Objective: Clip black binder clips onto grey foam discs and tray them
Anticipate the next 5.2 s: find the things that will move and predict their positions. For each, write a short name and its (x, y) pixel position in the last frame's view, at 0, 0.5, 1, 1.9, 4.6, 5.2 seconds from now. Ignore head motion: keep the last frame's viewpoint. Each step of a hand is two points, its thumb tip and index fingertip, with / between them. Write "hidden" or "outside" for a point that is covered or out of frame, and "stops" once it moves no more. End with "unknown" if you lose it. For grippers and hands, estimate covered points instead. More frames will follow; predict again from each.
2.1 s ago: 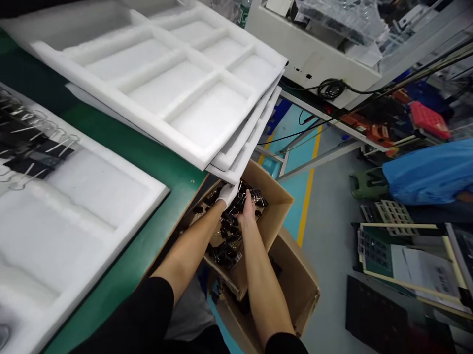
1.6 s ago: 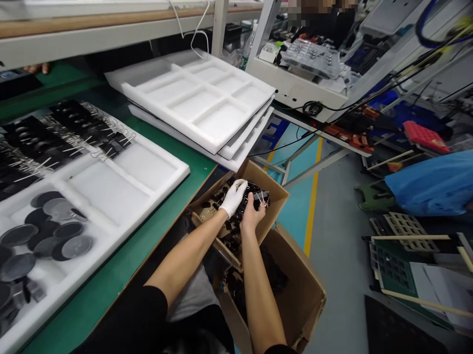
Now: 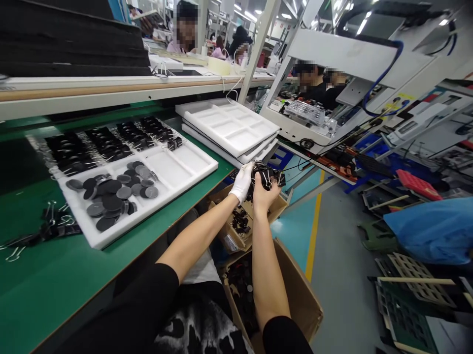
handful of black binder clips: (267, 178) (185, 136) outside (16, 245) stops
handful of black binder clips: hidden hidden hidden hidden (244, 207) (222, 177)
left hand: (250, 163)/(256, 164) (146, 122)/(159, 123) outside outside (251, 196)/(248, 199) (228, 174)/(229, 170)
right hand: (258, 173)/(266, 174) (165, 134)/(180, 133) outside (6, 250)/(14, 224) unknown

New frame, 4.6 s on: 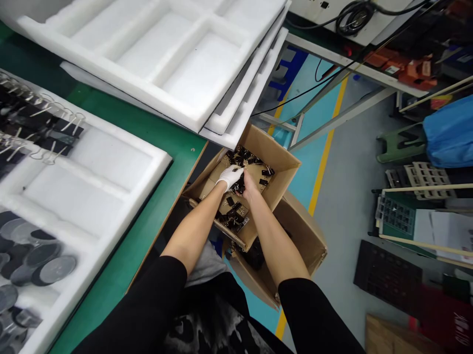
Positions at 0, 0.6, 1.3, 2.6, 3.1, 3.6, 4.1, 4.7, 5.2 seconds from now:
handful of black binder clips: (239, 184) (150, 251) outside hidden hidden hidden hidden hidden hidden
left hand: (245, 168)/(242, 170) (156, 258)/(158, 239) unknown

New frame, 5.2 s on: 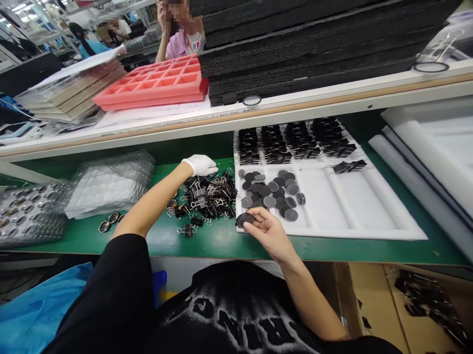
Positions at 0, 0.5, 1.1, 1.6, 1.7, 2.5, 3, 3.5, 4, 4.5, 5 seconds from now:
grey foam disc: (245, 219) (242, 214) (250, 214) (249, 223) (252, 221) (240, 218) (239, 240) (244, 221) (247, 232) (300, 224) (352, 170)
black binder clip: hidden (233, 203) (231, 212) (240, 223) (243, 217) (250, 205) (238, 228) (244, 211) (254, 225) (328, 221) (363, 168)
black binder clip: hidden hidden hidden hidden hidden (240, 199) (226, 228) (228, 224) (235, 228) (299, 226) (344, 173)
left hand: (217, 168)/(207, 171) (223, 204)/(221, 215) (225, 226)/(212, 230) (228, 236)/(221, 238) (226, 217)/(225, 219) (226, 196)/(229, 202) (223, 245)/(205, 237) (222, 238)/(213, 243) (231, 222)/(234, 239) (265, 239)/(272, 217) (261, 246)/(271, 242)
right hand: (244, 222)/(246, 216) (237, 220)/(236, 211) (247, 219)/(245, 210) (247, 229)/(245, 222) (248, 227)/(249, 218) (238, 221)/(237, 203) (231, 250)/(226, 241) (242, 220)/(245, 217) (243, 236)/(246, 226) (305, 229)/(298, 222) (354, 174)/(355, 169)

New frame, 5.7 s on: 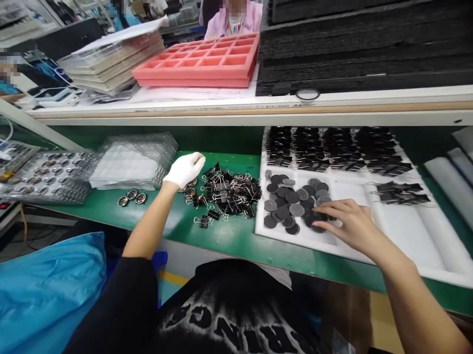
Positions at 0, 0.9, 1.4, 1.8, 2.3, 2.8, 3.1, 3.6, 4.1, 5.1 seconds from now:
black and copper ring: hidden (197, 176) (241, 195) (252, 212) (268, 220) (256, 213) (260, 232) (266, 236) (275, 226) hidden
grey foam disc: hidden (311, 230) (259, 207) (254, 209) (269, 216) (256, 210) (262, 229) (269, 232) (276, 222) (272, 215)
black binder clip: hidden hidden hidden hidden hidden (246, 205) (254, 220) (257, 224) (259, 221) (278, 208)
left hand: (201, 160)/(202, 163) (197, 172)/(195, 174) (235, 188)/(236, 184) (249, 203)/(255, 199) (234, 179)/(228, 182) (236, 192)/(237, 200) (242, 228)/(232, 220) (245, 230)/(231, 227) (242, 222)/(234, 226) (222, 179)/(211, 181)
right hand: (313, 221)/(312, 212) (316, 227)/(311, 225) (267, 209)/(260, 205) (260, 222)/(248, 216) (267, 219)/(266, 217) (258, 216)/(255, 209) (260, 233)/(256, 227) (271, 234)/(265, 228) (274, 223)/(269, 222) (272, 220)/(267, 214)

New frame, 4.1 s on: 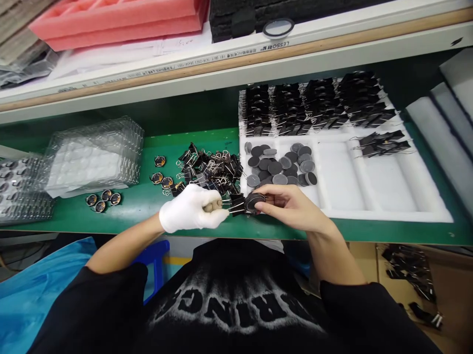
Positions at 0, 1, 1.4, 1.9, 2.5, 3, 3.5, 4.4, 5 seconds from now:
grey foam disc: (256, 202) (250, 196) (239, 193) (239, 200) (247, 192) (255, 200) (278, 208) (392, 154) hidden
black binder clip: (238, 204) (255, 184) (251, 186) (246, 190) (256, 187) (270, 204) (300, 213) (416, 151) (401, 160)
black binder clip: hidden (195, 169) (201, 161) (229, 195) (236, 200) (244, 202) (270, 211) (389, 155) (375, 162)
left hand: (219, 209)/(212, 215) (197, 164)/(185, 168) (194, 164)/(186, 176) (224, 206)/(204, 213) (228, 210)/(209, 216) (246, 196)/(234, 207) (257, 207)/(259, 198) (226, 212)/(233, 204) (202, 209)/(208, 204)
right hand: (253, 203)/(248, 202) (250, 201)/(246, 194) (237, 200)/(237, 189) (236, 206)/(231, 194) (242, 197)/(249, 189) (266, 230)/(262, 177) (280, 212)/(273, 203) (403, 155)/(393, 149) (393, 158)/(405, 141)

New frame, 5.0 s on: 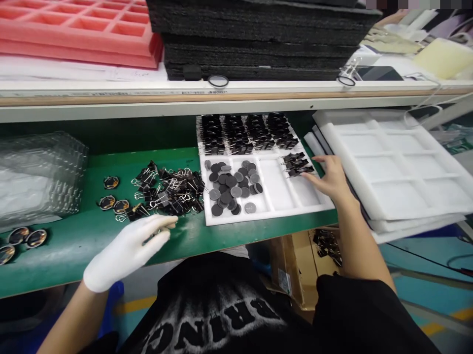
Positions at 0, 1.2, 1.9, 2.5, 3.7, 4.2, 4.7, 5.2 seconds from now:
black and copper ring: (111, 182) (110, 184) (192, 214) (203, 216) (187, 213) (206, 219) (208, 211) (208, 212)
grey foam disc: hidden (256, 184) (195, 211) (205, 212) (189, 209) (207, 215) (209, 208) (209, 208)
black binder clip: hidden hidden hidden (153, 175) (179, 204) (194, 212) (199, 216) (217, 197)
left hand: (166, 230)/(173, 224) (122, 186)/(111, 186) (197, 215)/(189, 204) (160, 178)/(154, 177) (168, 197)/(168, 209) (187, 223)/(161, 232) (189, 225)/(167, 236) (154, 176)/(144, 181)
right hand: (303, 172)/(307, 161) (256, 186)/(258, 180) (192, 214)/(193, 203) (201, 215)/(205, 205) (185, 215)/(191, 204) (203, 219)/(206, 212) (205, 213)/(207, 202) (210, 208)/(210, 197)

